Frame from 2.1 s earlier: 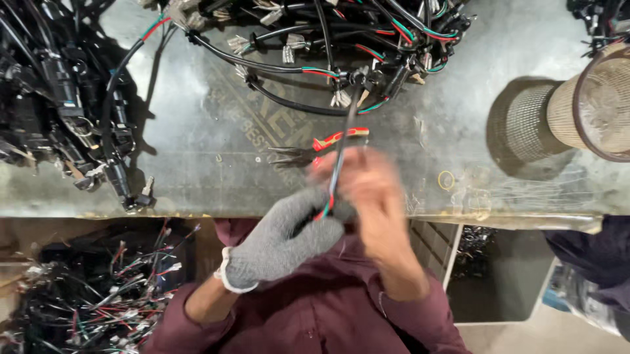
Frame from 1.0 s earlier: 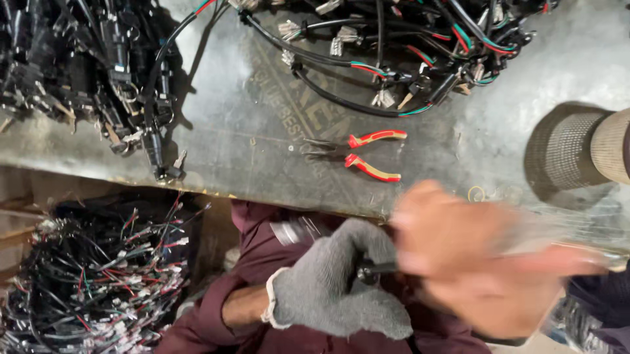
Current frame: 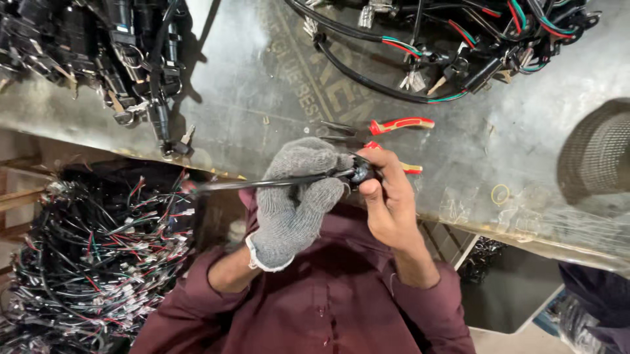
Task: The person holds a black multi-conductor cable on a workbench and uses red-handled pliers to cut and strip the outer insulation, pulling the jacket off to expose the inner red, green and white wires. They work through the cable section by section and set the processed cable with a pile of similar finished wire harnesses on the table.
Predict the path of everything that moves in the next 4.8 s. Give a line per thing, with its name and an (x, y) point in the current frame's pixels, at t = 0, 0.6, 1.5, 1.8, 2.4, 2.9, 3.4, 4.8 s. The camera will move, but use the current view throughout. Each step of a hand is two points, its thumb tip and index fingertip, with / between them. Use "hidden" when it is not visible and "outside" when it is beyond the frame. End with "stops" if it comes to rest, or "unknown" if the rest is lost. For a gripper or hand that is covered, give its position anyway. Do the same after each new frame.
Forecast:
red-handled pliers: (374, 136) (374, 136) (374, 136) (374, 136) (440, 163) (369, 177) (374, 191) (378, 144)
black cable with key switch: (285, 181) (264, 136) (238, 224) (306, 91) (382, 119) (393, 136) (400, 122) (199, 142)
left hand: (338, 182)/(332, 158) (352, 197)/(344, 139) (345, 242)/(355, 222) (345, 183)/(352, 157) (326, 193)/(344, 169) (334, 207)/(336, 145) (346, 209)/(343, 157) (237, 151)/(229, 100)
right hand: (368, 184)/(365, 160) (369, 198)/(362, 166) (355, 234)/(322, 208) (358, 180)/(352, 171) (407, 175)/(397, 143) (344, 171)/(370, 167) (356, 185)/(368, 173) (342, 167)/(382, 127)

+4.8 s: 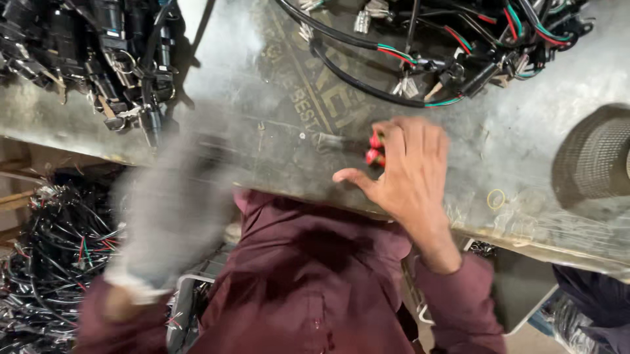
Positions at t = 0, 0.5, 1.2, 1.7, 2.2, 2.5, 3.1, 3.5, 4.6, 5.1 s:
black cable with key switch: (340, 36) (379, 35) (325, 198) (339, 200) (435, 281) (366, 160) (247, 152) (269, 125) (246, 227) (318, 84)
left hand: (232, 157)/(223, 104) (351, 181)/(356, 116) (308, 198)/(313, 162) (331, 238)/(351, 224) (387, 287)/(394, 276) (329, 187)/(356, 181) (341, 197)/(322, 135) (350, 197)/(353, 150) (335, 255)/(348, 232) (330, 175)/(341, 144)
right hand: (339, 171)/(379, 131) (374, 119)/(387, 113) (323, 229)/(331, 224) (386, 253)/(394, 224) outside/(554, 301) (440, 197)/(410, 164) (365, 191)/(361, 165) (367, 190)/(362, 164) (343, 248)/(316, 209) (353, 187)/(371, 154)

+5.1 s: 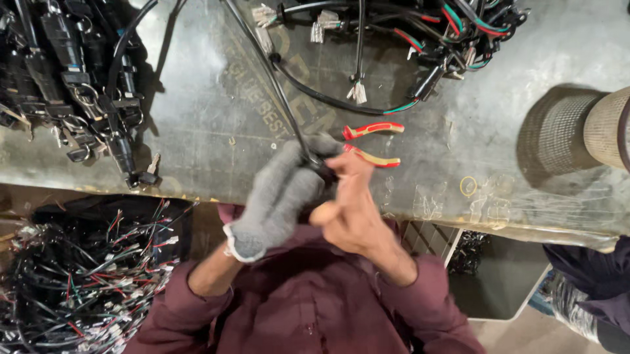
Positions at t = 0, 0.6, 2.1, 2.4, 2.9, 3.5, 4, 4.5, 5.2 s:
red-handled pliers: (354, 141) (351, 183) (346, 199) (340, 197) (332, 159) stops
black cable with key switch: (279, 93) (380, 131) (375, 132) (384, 194) (139, 152) hidden hidden hidden hidden
black cable with key switch: (337, 103) (337, 103) (337, 103) (337, 103) (337, 103) (308, 197) (380, 272) (320, 171) (219, 175)
left hand: (304, 180)/(311, 148) (307, 205)/(315, 166) (314, 227)/(310, 168) (320, 257)/(335, 192) (189, 162)/(135, 104) (237, 140)/(255, 121) (358, 280)/(367, 256) (317, 188)/(325, 169) (324, 202)/(301, 147)
right hand: (327, 189)/(341, 155) (341, 182)/(340, 163) (327, 197)/(341, 187) (307, 202)/(328, 189) (309, 181)/(334, 138) (336, 207)/(334, 198) (439, 267)/(388, 278) (495, 133)/(466, 110) (335, 197)/(334, 170)

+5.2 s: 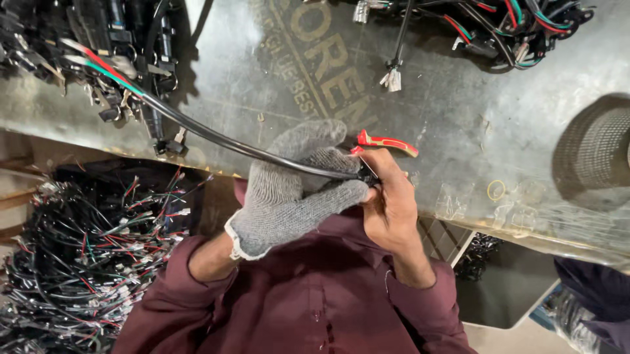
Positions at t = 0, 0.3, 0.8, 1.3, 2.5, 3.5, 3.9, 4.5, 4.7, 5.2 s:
red-handled pliers: (366, 144) (366, 144) (366, 144) (366, 144) (419, 142) (375, 178) (379, 187) (371, 173) (375, 193) (404, 145)
black cable with key switch: (246, 149) (270, 123) (254, 133) (300, 99) (381, 88) (408, 98) (429, 96) (444, 167) (438, 171) (162, 14)
left hand: (351, 189)/(334, 131) (356, 185)/(333, 111) (345, 183)/(340, 147) (351, 210)/(365, 174) (334, 159)/(345, 144) (349, 195)/(350, 138) (328, 199)/(351, 154) (354, 231)/(378, 171) (357, 234)/(378, 172) (192, 116)/(186, 71)
right hand: (359, 186)/(361, 158) (361, 190)/(369, 156) (357, 182)/(359, 154) (350, 196)/(341, 172) (386, 151)/(393, 142) (362, 180)/(381, 170) (361, 183)/(382, 179) (348, 179)/(366, 173) (348, 179)/(367, 170) (370, 149)/(419, 115)

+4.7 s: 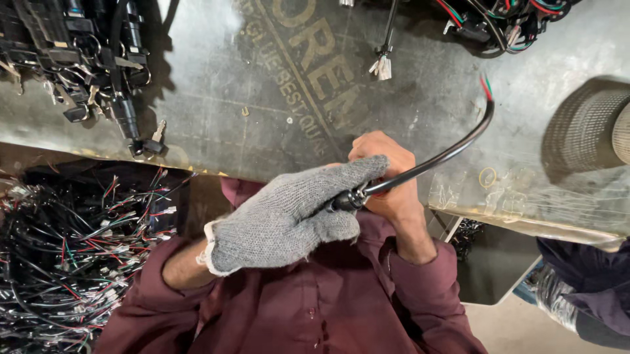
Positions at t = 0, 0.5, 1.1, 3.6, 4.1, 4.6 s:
red-handled pliers: (366, 185) (395, 134) stops
black cable with key switch: (433, 162) outside hidden hidden hidden hidden
black cable with key switch: (392, 20) (392, 20) outside hidden hidden hidden
left hand: (351, 229)/(371, 165) (167, 112)/(157, 61) outside (246, 61)/(245, 18) stops
right hand: (339, 171)/(357, 161) (360, 139)/(409, 103) outside unknown

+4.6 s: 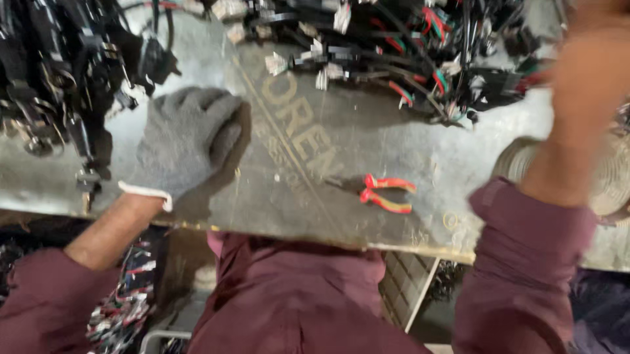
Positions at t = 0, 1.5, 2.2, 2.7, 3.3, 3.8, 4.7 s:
bunch of black cables: (527, 74) (376, 90) (385, 135) (504, 66) (426, 93) (374, 114) (374, 114)
left hand: (235, 130)/(237, 99) (233, 127)/(234, 97) (235, 129)/(236, 99) (235, 131)/(237, 101) (233, 136)/(236, 104) (234, 135)/(235, 104) (332, 219)/(342, 209)
right hand: (544, 22)/outside (379, 93)/(375, 75) (395, 145)/(380, 113) (479, 52)/(503, 32) (409, 99)/(461, 36) (463, 80)/(481, 49) (449, 228)/(403, 235)

